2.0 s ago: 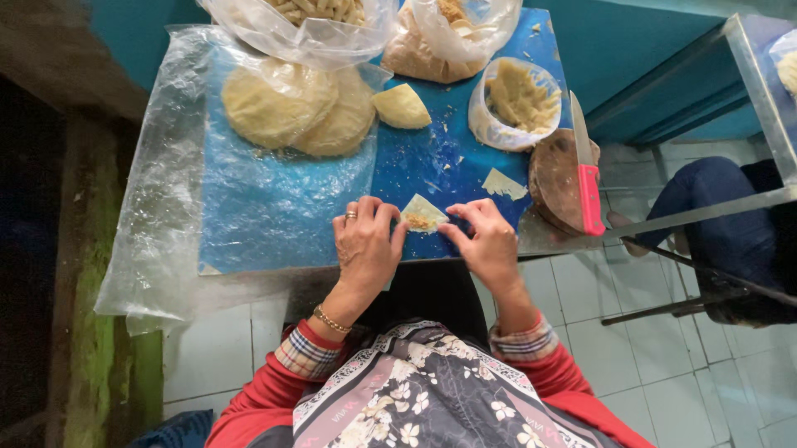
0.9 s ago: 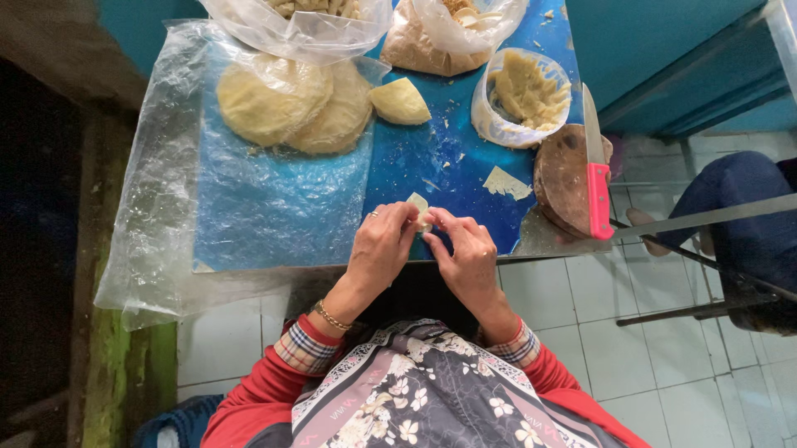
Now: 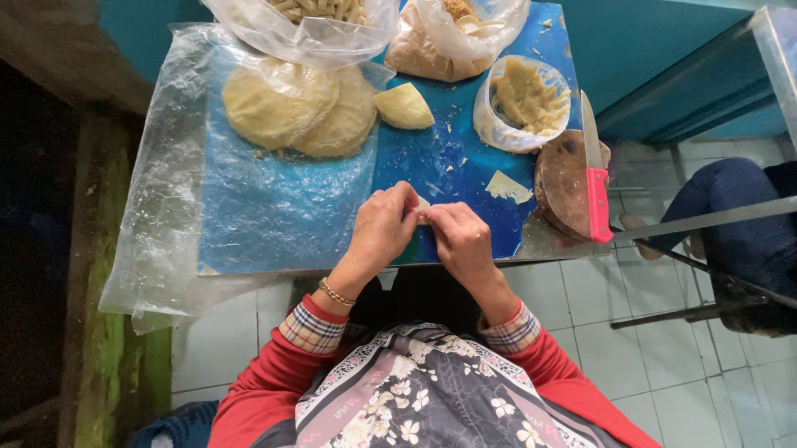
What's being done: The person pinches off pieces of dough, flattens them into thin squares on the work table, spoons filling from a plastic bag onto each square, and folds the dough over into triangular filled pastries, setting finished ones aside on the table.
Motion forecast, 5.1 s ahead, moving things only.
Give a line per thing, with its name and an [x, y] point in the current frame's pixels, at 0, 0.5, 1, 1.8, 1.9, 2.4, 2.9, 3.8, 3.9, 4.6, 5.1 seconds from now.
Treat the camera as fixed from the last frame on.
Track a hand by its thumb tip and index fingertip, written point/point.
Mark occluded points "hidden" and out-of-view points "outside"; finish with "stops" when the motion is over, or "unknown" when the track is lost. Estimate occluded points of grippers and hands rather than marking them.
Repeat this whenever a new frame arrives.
small filled pastry roll: [422, 212] [417, 205] [419, 203] [414, 195] [411, 190] hidden hidden hidden hidden hidden hidden
thin triangular dough wrapper: hidden hidden hidden hidden hidden hidden [403, 98] [413, 184] stops
thin triangular dough wrapper: hidden hidden hidden hidden hidden hidden hidden hidden hidden [418, 83] [430, 71]
left hand: [416, 211]/[411, 203] [414, 217]/[411, 218] [416, 212]/[413, 210] [405, 196]/[408, 178] [402, 193]/[403, 174] [396, 194]/[404, 184] [399, 192]/[405, 184] [408, 198]/[407, 193] [408, 199]/[406, 197] [404, 196]/[405, 190] [405, 193]/[406, 184]
right hand: [428, 220]/[425, 210] [420, 214]/[426, 208] [423, 203]/[425, 198] [420, 214]/[420, 194] [415, 213]/[418, 190] outside [412, 100]/[418, 95] [437, 196]/[421, 174] [434, 156]/[430, 145] [423, 78]/[422, 81] [435, 57]/[436, 43]

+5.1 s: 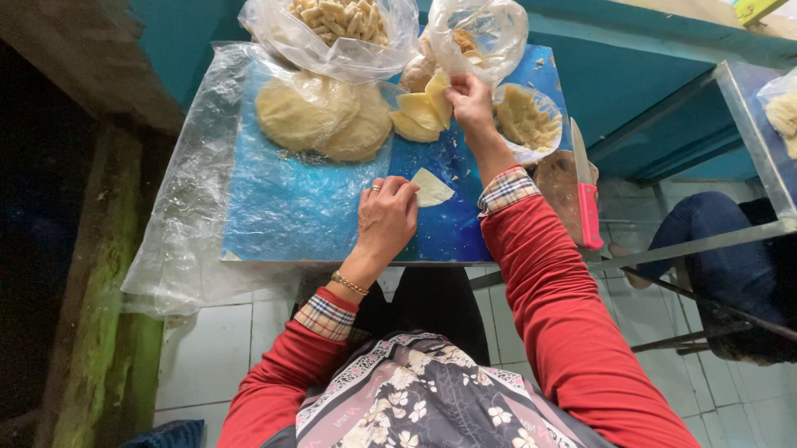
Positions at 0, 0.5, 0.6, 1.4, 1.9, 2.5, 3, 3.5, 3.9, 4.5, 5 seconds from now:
thin triangular dough wrapper: [438, 96] [440, 96] [443, 97] [492, 175] [448, 193] [384, 206] [382, 208] [378, 209] [379, 212] stops
left hand: [415, 196]/[416, 188] [412, 106]/[422, 75] [418, 102]/[426, 87] [404, 103]/[412, 100] [441, 176]/[439, 180] [370, 189]/[369, 189] [367, 192]/[368, 192] [362, 194]/[361, 195] [364, 195]/[363, 195] [366, 196]/[365, 196] [372, 197]/[372, 197]
right hand: [443, 84]/[444, 72] [441, 83]/[441, 77] [446, 83]/[445, 79] [504, 164]/[503, 159] [448, 189]/[451, 183] [426, 196]/[434, 193] [431, 212]/[427, 201] [435, 203]/[437, 198] [439, 221]/[428, 204] [441, 187]/[439, 176] [431, 180]/[436, 176]

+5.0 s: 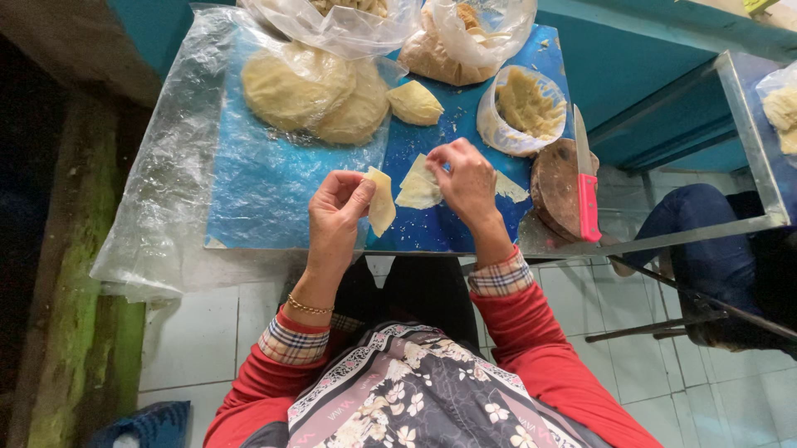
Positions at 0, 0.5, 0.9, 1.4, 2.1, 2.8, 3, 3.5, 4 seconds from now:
thin triangular dough wrapper: hidden hidden hidden hidden hidden hidden hidden [453, 196] [427, 184]
thin triangular dough wrapper: [380, 200] [378, 201] [378, 204] [385, 207] [389, 209] [416, 206] [416, 218] [409, 202] [374, 199]
left hand: [368, 183]/[367, 183] [367, 182]/[367, 182] [367, 184]/[368, 184] [374, 187]/[375, 188] [379, 192]/[379, 191] [413, 206]/[412, 204] [408, 205]/[410, 203] [386, 192]/[389, 189] [359, 186]/[361, 185]
right hand: [428, 166]/[433, 162] [425, 185]/[432, 181] [425, 174]/[429, 168] [428, 197]/[428, 190] [451, 193]/[443, 187] [411, 229]/[423, 213] [431, 215]/[430, 209] [470, 194]/[460, 193] [430, 205]/[432, 193]

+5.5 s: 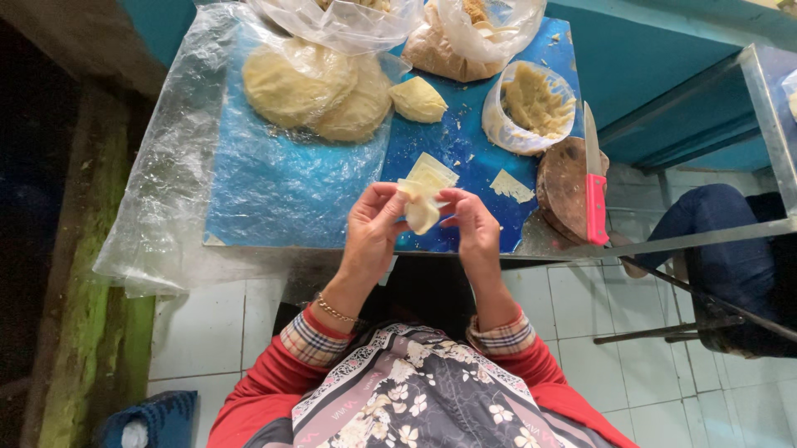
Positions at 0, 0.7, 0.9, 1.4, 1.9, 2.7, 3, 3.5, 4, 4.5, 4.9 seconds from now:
thin triangular dough wrapper: [420, 207] [432, 211] [430, 210] [438, 213] stops
left hand: [399, 196]/[403, 193] [422, 223]/[421, 199] [423, 219]/[418, 210] [411, 208]/[405, 213] [407, 188]/[409, 183] [416, 206]/[425, 199] [415, 204]/[424, 195] [413, 204]/[425, 197] stops
right hand: [461, 201]/[444, 191] [443, 201]/[442, 181] [442, 197]/[440, 182] [460, 187]/[458, 178] [468, 189]/[463, 187] [443, 166]/[436, 152] [436, 163]/[439, 160] [455, 151]/[444, 147] [441, 148]/[440, 147] [435, 145]/[438, 142] [450, 145]/[432, 131]

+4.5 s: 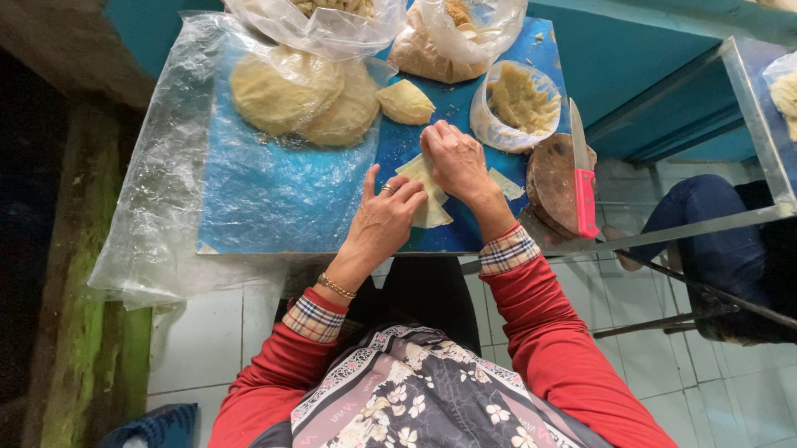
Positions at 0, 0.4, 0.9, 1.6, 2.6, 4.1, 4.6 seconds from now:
left hand: [407, 209]/[421, 195] [407, 209]/[422, 195] [406, 205]/[421, 193] [402, 204]/[417, 194] [407, 220]/[410, 212] stops
right hand: [425, 146]/[427, 143] [440, 146]/[420, 132] [512, 147]/[516, 129] [504, 146]/[507, 130] [457, 183]/[418, 168] [449, 202]/[420, 186] [442, 193]/[413, 176]

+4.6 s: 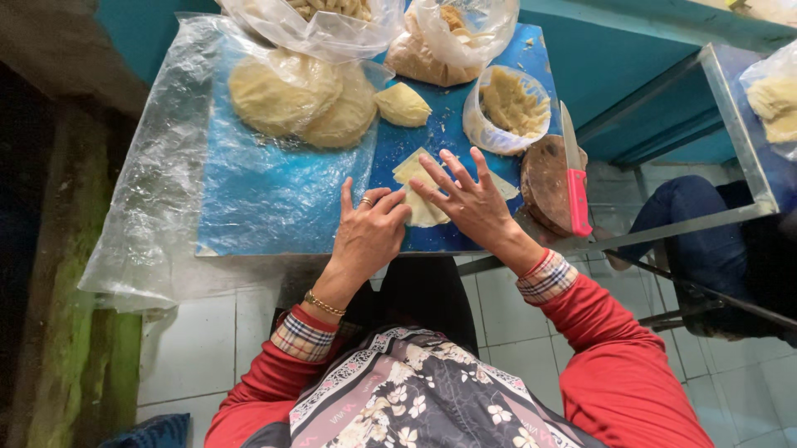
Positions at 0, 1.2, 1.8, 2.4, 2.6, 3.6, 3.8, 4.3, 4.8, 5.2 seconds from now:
small plastic spoon: [466, 37] [466, 37] [466, 37] [472, 23] [478, 23] [434, 198] [435, 199] [454, 179] [461, 30] [465, 29]
left hand: [399, 223]/[405, 214] [398, 195]/[408, 180] [403, 196]/[408, 178] [402, 191]/[404, 173] [403, 193]/[405, 177] [407, 220]/[420, 202] [408, 220]/[420, 205] [395, 213]/[401, 199] [393, 211]/[386, 202] [394, 211]/[386, 202]
right hand: [439, 194]/[411, 177] [467, 143]/[448, 124] [487, 35]/[490, 26] [490, 21]/[487, 23] [498, 21]/[494, 23] [456, 197]/[452, 193] [453, 197]/[450, 191] [475, 175]/[469, 176] [470, 24]/[470, 22] [454, 200]/[458, 197]

